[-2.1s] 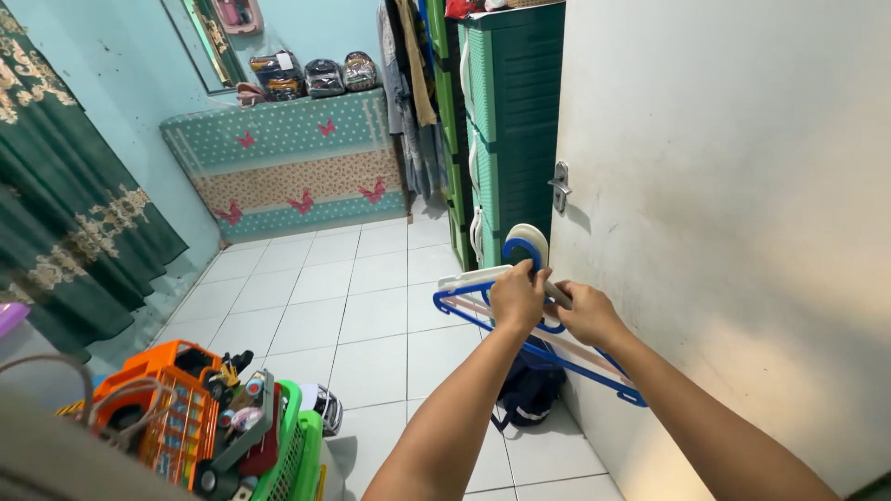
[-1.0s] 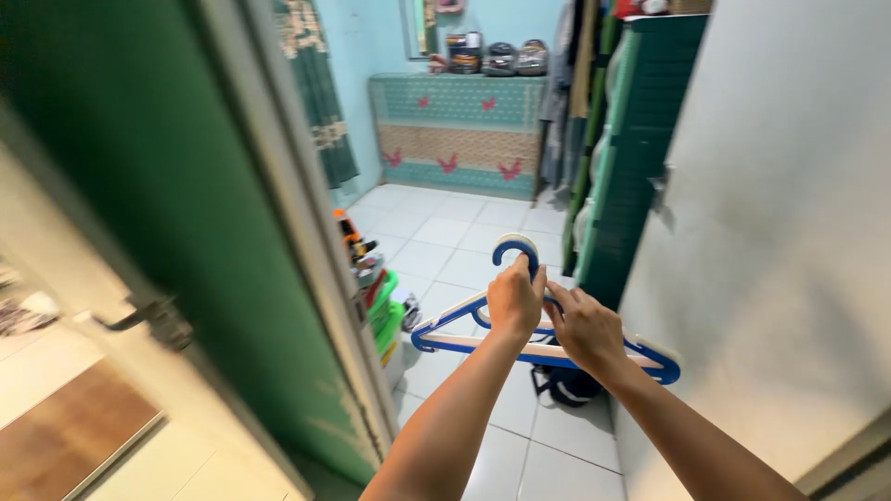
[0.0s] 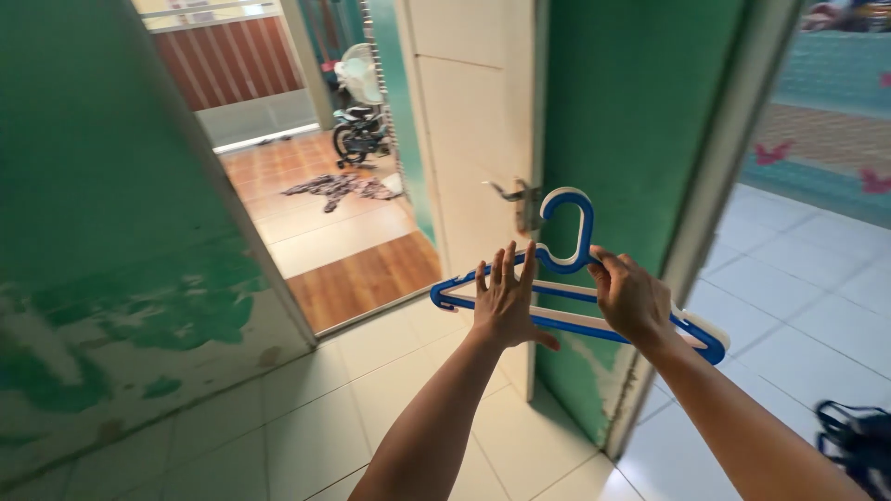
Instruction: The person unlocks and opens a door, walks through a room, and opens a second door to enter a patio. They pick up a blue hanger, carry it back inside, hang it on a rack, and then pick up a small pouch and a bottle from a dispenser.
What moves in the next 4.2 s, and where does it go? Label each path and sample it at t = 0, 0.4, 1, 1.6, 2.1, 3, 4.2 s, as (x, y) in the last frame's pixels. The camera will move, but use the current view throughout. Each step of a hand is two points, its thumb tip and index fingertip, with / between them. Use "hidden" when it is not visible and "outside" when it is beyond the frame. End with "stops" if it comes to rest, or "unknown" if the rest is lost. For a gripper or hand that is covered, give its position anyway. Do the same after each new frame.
bunch of blue and white plastic hangers: (568, 292) (474, 283) (393, 228) (343, 197) (334, 179) (332, 134) (314, 106)
left hand: (555, 356)/(529, 247) (449, 325)/(434, 249) (379, 270)/(352, 208) (341, 228)/(309, 188) (307, 173)/(304, 172) (311, 127)/(306, 131) (298, 101)/(294, 103)
right hand: (593, 264)/(595, 251) (486, 256)/(490, 242) (407, 207)/(417, 200) (358, 180)/(368, 178) (352, 166)/(360, 163) (347, 122)/(354, 126) (326, 96)/(331, 99)

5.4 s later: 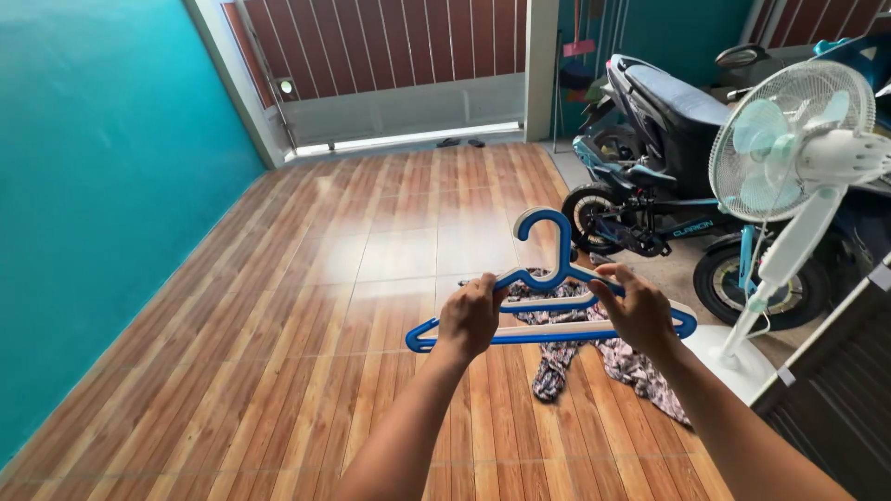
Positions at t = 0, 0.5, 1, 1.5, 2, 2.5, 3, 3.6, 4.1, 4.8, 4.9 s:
bunch of blue and white plastic hangers: (548, 302) (522, 214) (485, 164) (499, 135) (502, 94) (479, 76) (485, 65) (511, 46) (518, 38) (532, 30) (535, 27)
left hand: (503, 289)/(492, 285) (486, 201)/(476, 203) (455, 150)/(447, 154) (475, 124)/(471, 127) (481, 85)/(476, 88) (463, 68)/(459, 70) (469, 58)/(467, 59) (498, 39)/(495, 41) (507, 31)/(504, 33) (522, 23)/(521, 26) (526, 20)/(524, 24)
right hand: (594, 284)/(600, 272) (558, 194)/(569, 191) (514, 147)/(527, 149) (520, 126)/(535, 126) (521, 86)/(533, 86) (494, 68)/(505, 68) (497, 59)/(507, 59) (523, 41)/(531, 43) (530, 34)/(538, 35) (544, 26)/(549, 27) (547, 23)/(552, 24)

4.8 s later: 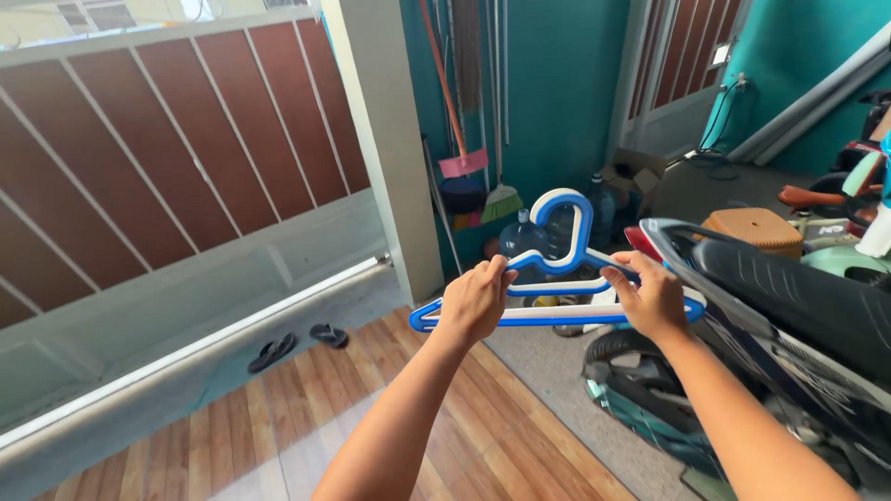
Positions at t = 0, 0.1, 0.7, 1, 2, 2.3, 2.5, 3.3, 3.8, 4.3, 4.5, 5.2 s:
bunch of blue and white plastic hangers: (558, 285) (544, 257) (498, 180) (493, 161) (560, 118) (578, 112) (583, 102) (640, 95) (667, 92) (696, 79) (708, 68) (747, 56)
left hand: (512, 270)/(501, 273) (501, 240)/(491, 245) (470, 173)/(463, 174) (468, 147)/(463, 152) (542, 107)/(537, 110) (559, 98)/(556, 103) (566, 89)/(563, 94) (627, 79)/(624, 84) (655, 76)/(651, 82) (686, 64)/(680, 69) (697, 55)/(693, 60) (736, 45)/(732, 52)
right hand: (604, 269)/(613, 263) (587, 242)/(595, 237) (529, 173)/(537, 174) (522, 154)/(530, 156) (585, 113)/(593, 117) (604, 108)/(611, 112) (608, 99)/(616, 102) (664, 92)/(673, 96) (688, 92)/(697, 92) (718, 80)/(727, 78) (729, 68)/(737, 66) (767, 53)/(775, 52)

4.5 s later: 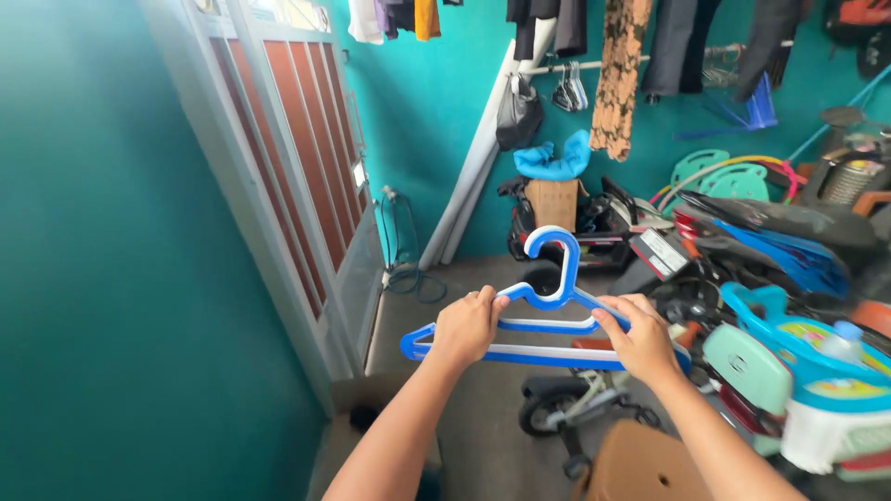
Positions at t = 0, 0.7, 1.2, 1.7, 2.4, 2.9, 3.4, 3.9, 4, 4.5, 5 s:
bunch of blue and white plastic hangers: (546, 323) (511, 226) (495, 193) (497, 174) (517, 141) (532, 122) (538, 108) (543, 98) (543, 97) (561, 90) (564, 86)
left hand: (503, 298)/(490, 304) (485, 213)/(477, 222) (473, 180)/(467, 187) (479, 165)/(474, 170) (504, 154)/(502, 140) (525, 134)/(523, 122) (534, 120)/(533, 112) (540, 113)/(541, 104) (544, 112)/(545, 102) (564, 101)/(564, 91) (564, 96)/(563, 85)
right hand: (598, 314)/(601, 301) (544, 219)/(551, 215) (520, 190)/(527, 189) (518, 172)/(523, 171) (531, 141)/(539, 141) (546, 124)/(550, 118) (551, 115)/(551, 106) (556, 108)/(557, 100) (556, 105)/(556, 98) (571, 92)/(571, 85) (572, 90)/(572, 82)

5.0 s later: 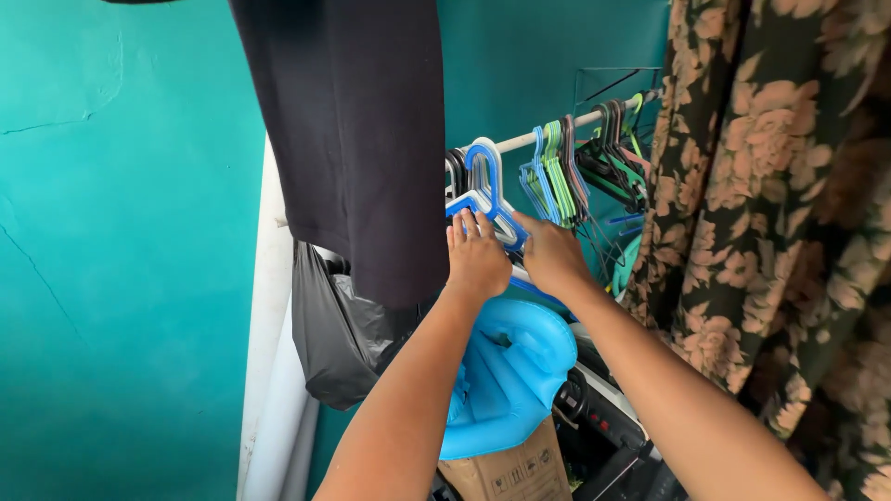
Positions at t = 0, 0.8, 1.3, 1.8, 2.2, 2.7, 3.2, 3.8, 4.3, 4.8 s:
bunch of blue and white plastic hangers: (501, 234) (460, 209) (456, 226) (473, 248) (438, 248) (438, 248) (438, 248) (438, 248) (438, 248) hidden
left hand: (498, 252)/(476, 216) (455, 230)/(442, 197) (446, 234)/(432, 205) (468, 242)/(443, 222) (505, 270)/(477, 237) (514, 348)/(499, 305) (575, 435)/(543, 367) outside outside unknown
right hand: (531, 240)/(515, 214) (476, 215)/(462, 192) (459, 228)/(456, 204) (479, 242)/(487, 205) (507, 270)/(524, 228) (531, 354)/(563, 306) (583, 436)/(639, 381) outside unknown

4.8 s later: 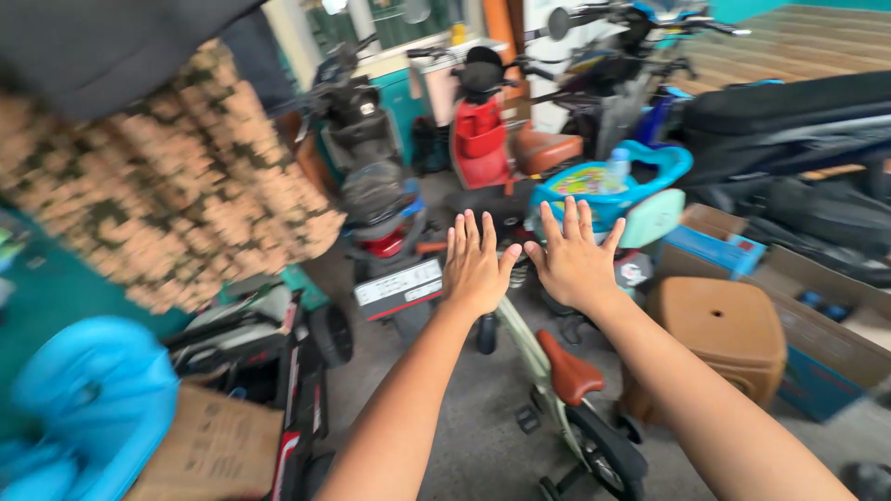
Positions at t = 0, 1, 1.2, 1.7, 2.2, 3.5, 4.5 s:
left hand: (517, 246)/(483, 213) outside outside outside outside outside outside
right hand: (528, 246)/(547, 203) outside outside outside outside outside outside

